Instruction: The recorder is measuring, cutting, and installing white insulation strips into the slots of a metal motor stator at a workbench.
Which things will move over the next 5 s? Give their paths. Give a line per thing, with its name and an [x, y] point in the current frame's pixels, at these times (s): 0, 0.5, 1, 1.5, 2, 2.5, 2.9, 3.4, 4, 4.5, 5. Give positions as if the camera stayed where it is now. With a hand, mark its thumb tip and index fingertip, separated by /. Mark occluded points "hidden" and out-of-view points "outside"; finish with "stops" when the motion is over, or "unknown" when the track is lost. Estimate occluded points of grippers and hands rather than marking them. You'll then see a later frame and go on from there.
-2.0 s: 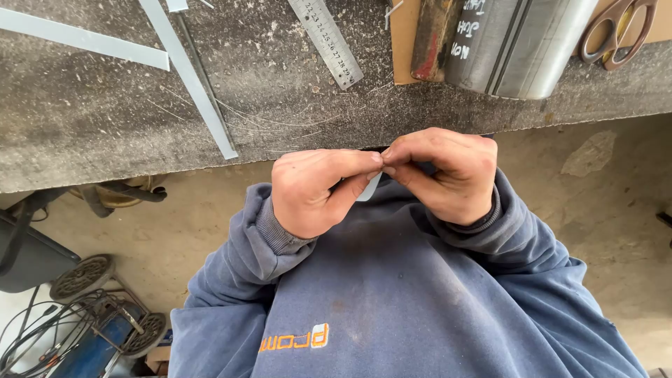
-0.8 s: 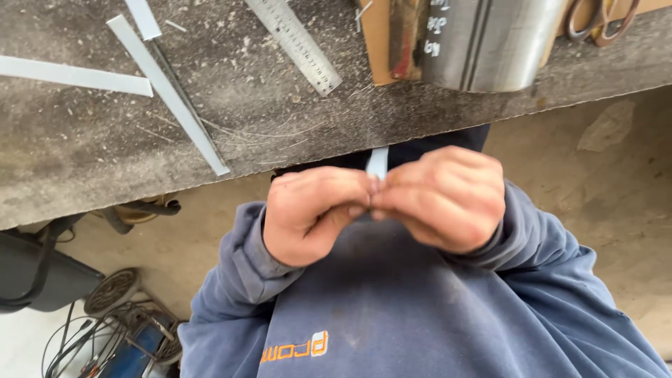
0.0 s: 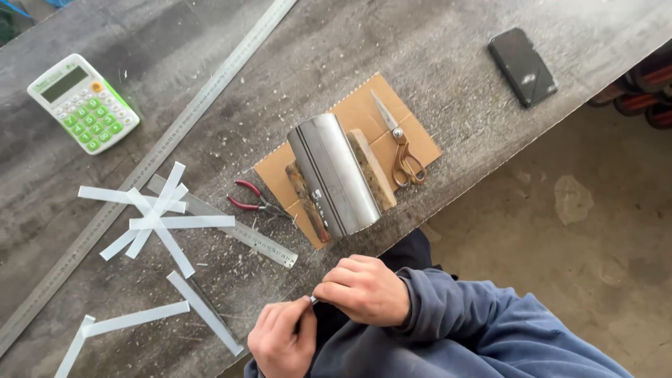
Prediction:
white insulation strip: [314, 300] [377, 234] [384, 233] [329, 283] [329, 291] [328, 292] [323, 282] [331, 275] stops
left hand: [306, 306]/[305, 299] [312, 269]/[310, 267] [313, 274]/[312, 269] [328, 286]/[323, 274] [326, 294]/[317, 283] [326, 294]/[317, 288] [322, 300]/[312, 282] [318, 284]/[312, 277] [324, 284]/[314, 268] [316, 282]/[315, 268] [316, 280]/[316, 270]
right hand: [331, 302]/[319, 292] [335, 273]/[320, 258] [335, 276]/[322, 266] [334, 283]/[329, 270] [334, 290]/[330, 279] [332, 293]/[328, 281] [326, 279]/[327, 272] [341, 277]/[330, 262] [342, 283]/[329, 264] [334, 276]/[327, 263] [334, 272]/[329, 265]

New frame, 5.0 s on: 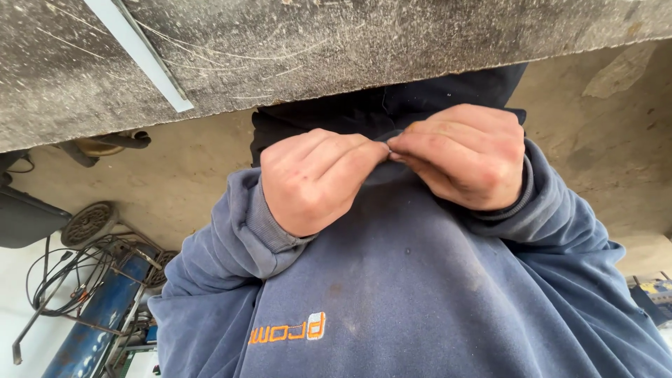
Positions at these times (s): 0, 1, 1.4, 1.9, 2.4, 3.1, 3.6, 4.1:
white insulation strip: [391, 153] [388, 145] [392, 153] [413, 151] [420, 167] [322, 151] [403, 153] [406, 153]
left hand: [366, 159]/[380, 145] [370, 148]/[377, 130] [352, 158]/[354, 144] [391, 156]/[399, 130] [393, 163]/[404, 148] [425, 162]/[430, 134] [401, 157]/[405, 135] [404, 163]/[403, 139]
right hand: [396, 153]/[400, 141] [391, 143]/[396, 133] [417, 153]/[427, 144] [431, 156]/[432, 144] [441, 169]/[439, 157] [427, 157]/[436, 144] [420, 161]/[428, 145] [425, 156]/[421, 146]

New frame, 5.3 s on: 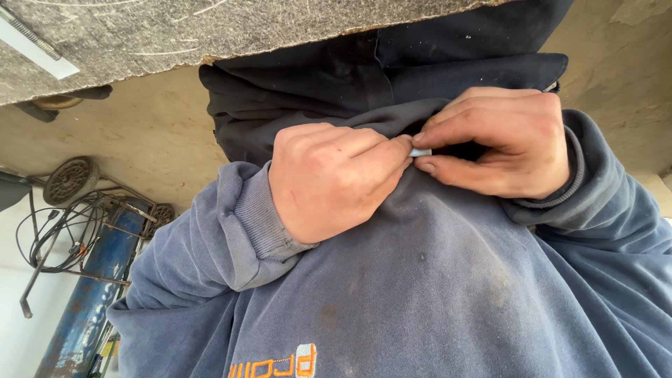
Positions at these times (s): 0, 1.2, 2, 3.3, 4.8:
white insulation strip: [418, 152] [427, 143] [373, 136] [480, 85] [399, 150]
left hand: [404, 162]/[407, 145] [335, 171]/[343, 144] [357, 153]/[352, 132] [353, 144]/[355, 135] [360, 159]/[368, 149]
right hand: [424, 162]/[424, 136] [508, 124]/[527, 113] [370, 139]/[376, 115] [368, 141]/[374, 128] [411, 149]/[434, 139]

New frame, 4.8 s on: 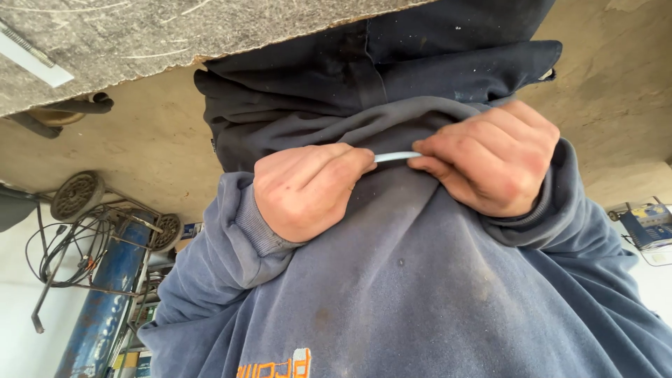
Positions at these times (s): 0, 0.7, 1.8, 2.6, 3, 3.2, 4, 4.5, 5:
white insulation strip: [397, 156] [399, 165] [384, 133] [398, 153] [412, 155] [410, 148] [419, 105] [271, 128] [325, 119]
left hand: [359, 167]/[366, 157] [377, 165]/[382, 146] [358, 135]/[371, 103] [366, 161]/[380, 136] [367, 169]/[381, 140] [367, 161]/[375, 135] [391, 120]/[408, 86] [387, 125]/[398, 97] [389, 126]/[398, 98]
right hand: [408, 155]/[430, 145] [406, 158]/[420, 141] [387, 145]/[401, 109] [409, 156]/[417, 131] [431, 154]/[447, 128] [426, 152]/[443, 128] [411, 114]/[428, 89] [411, 112]/[431, 96] [416, 127]/[435, 88]

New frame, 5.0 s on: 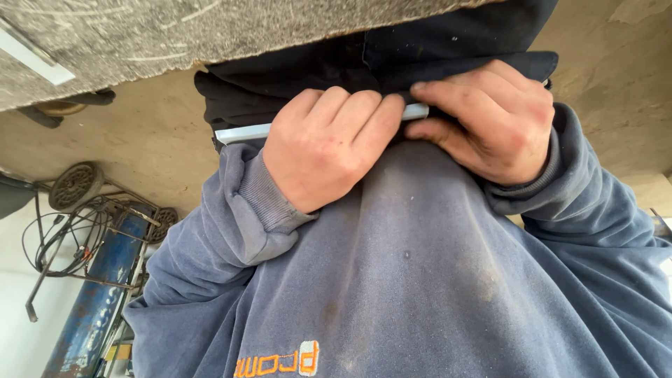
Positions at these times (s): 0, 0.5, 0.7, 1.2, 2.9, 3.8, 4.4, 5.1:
white insulation strip: [315, 123] [420, 153] [438, 192] [504, 202] outside outside outside outside
left hand: [379, 128]/[386, 101] [406, 154]/[422, 130] [420, 181]/[436, 161] [475, 204]/[508, 200] unknown
right hand: [408, 128]/[424, 89] [425, 163]/[438, 140] [452, 212]/[477, 183] [512, 271]/[560, 270] outside outside outside outside

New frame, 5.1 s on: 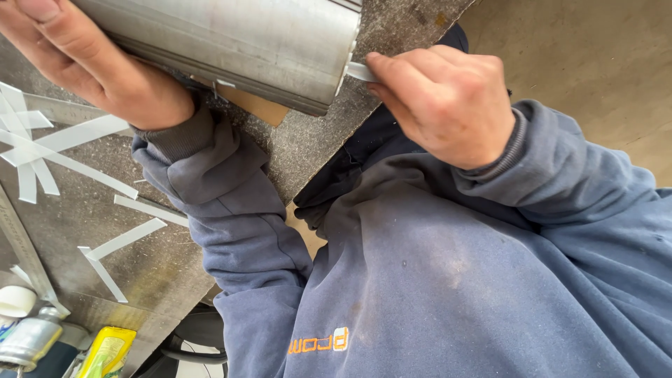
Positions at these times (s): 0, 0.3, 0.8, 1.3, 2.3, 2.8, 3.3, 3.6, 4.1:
white insulation strip: [362, 72] [363, 72] [359, 72] [347, 84] [365, 87] [370, 83] [365, 88] hidden hidden
metal motor stator cylinder: [231, 44] [223, 47] [206, 55] [198, 66] [241, 74] [254, 67] [269, 70] [270, 70] [277, 79]
left hand: [62, 41]/[20, 18] [67, 45]/[22, 10] [125, 27]/[35, 27] [149, 30]/[54, 42] [106, 54]/[60, 35] [72, 54]/[43, 29] [93, 56]/[76, 34] [105, 54]/[75, 35] [113, 59]/[76, 44]
right hand: [370, 85]/[371, 60] [375, 95]/[374, 58] [357, 89]/[367, 56] [352, 98]/[377, 87] [390, 110]/[385, 77] [393, 93]/[392, 76] [381, 91]/[387, 78] [367, 81]/[371, 63] [372, 67]/[373, 49]

